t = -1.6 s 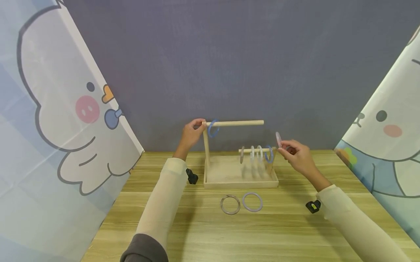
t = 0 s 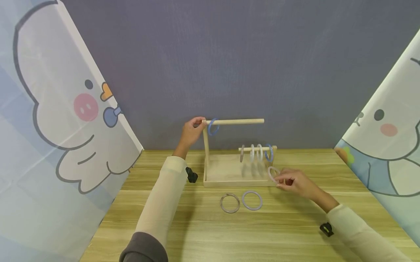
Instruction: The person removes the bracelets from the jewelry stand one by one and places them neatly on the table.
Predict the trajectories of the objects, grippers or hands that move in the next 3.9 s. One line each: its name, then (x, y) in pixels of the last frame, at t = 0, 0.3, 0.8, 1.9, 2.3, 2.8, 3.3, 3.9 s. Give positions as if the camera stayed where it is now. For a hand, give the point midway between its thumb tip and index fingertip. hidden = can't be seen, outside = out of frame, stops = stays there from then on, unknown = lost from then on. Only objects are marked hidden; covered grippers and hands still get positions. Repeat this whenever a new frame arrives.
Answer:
pale pink bracelet: (274, 175) (273, 182) (272, 190) (275, 199) stops
right hand: (279, 187) (278, 195) (277, 204) (279, 213) (280, 214) (281, 214) (280, 210) (275, 199)

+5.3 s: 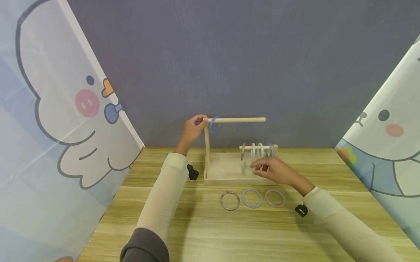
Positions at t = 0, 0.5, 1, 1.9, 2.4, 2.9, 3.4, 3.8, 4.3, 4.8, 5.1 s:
blue bracelet: (215, 125) (215, 125) (215, 125) (215, 125) (215, 125) (213, 124) (213, 123) (215, 123) (217, 122) (219, 120) (223, 119)
right hand: (254, 172) (247, 162) (240, 153) (221, 136) (214, 129) (208, 128) (208, 129) (212, 127) (214, 125) (216, 123) (221, 122)

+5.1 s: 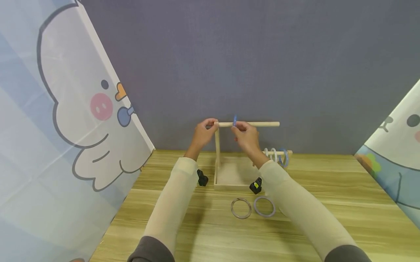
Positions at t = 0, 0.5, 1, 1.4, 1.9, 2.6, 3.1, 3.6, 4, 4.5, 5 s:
blue bracelet: (235, 123) (242, 121) (248, 120) (254, 121) (261, 122) (270, 121) (274, 120) (280, 121) (284, 121) (288, 122) (281, 126)
right hand: (232, 126) (240, 124) (247, 124) (252, 125) (260, 126) (269, 126) (273, 125) (280, 124) (284, 124) (290, 125) (281, 131)

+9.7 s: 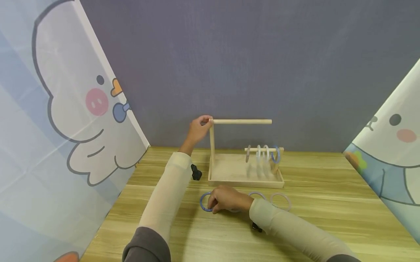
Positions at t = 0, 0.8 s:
right hand: (209, 217) (218, 179)

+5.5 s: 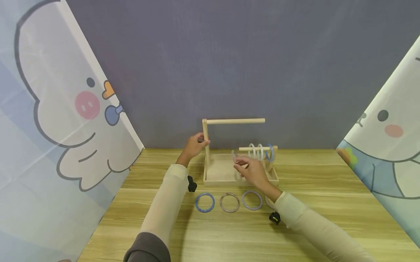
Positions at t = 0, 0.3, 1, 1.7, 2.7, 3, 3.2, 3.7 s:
translucent gray-mauve bracelet: (234, 158) (234, 164) (222, 188) (213, 211) (204, 225) stops
right hand: (234, 165) (232, 173) (221, 201) (215, 224) (208, 240) (208, 241) stops

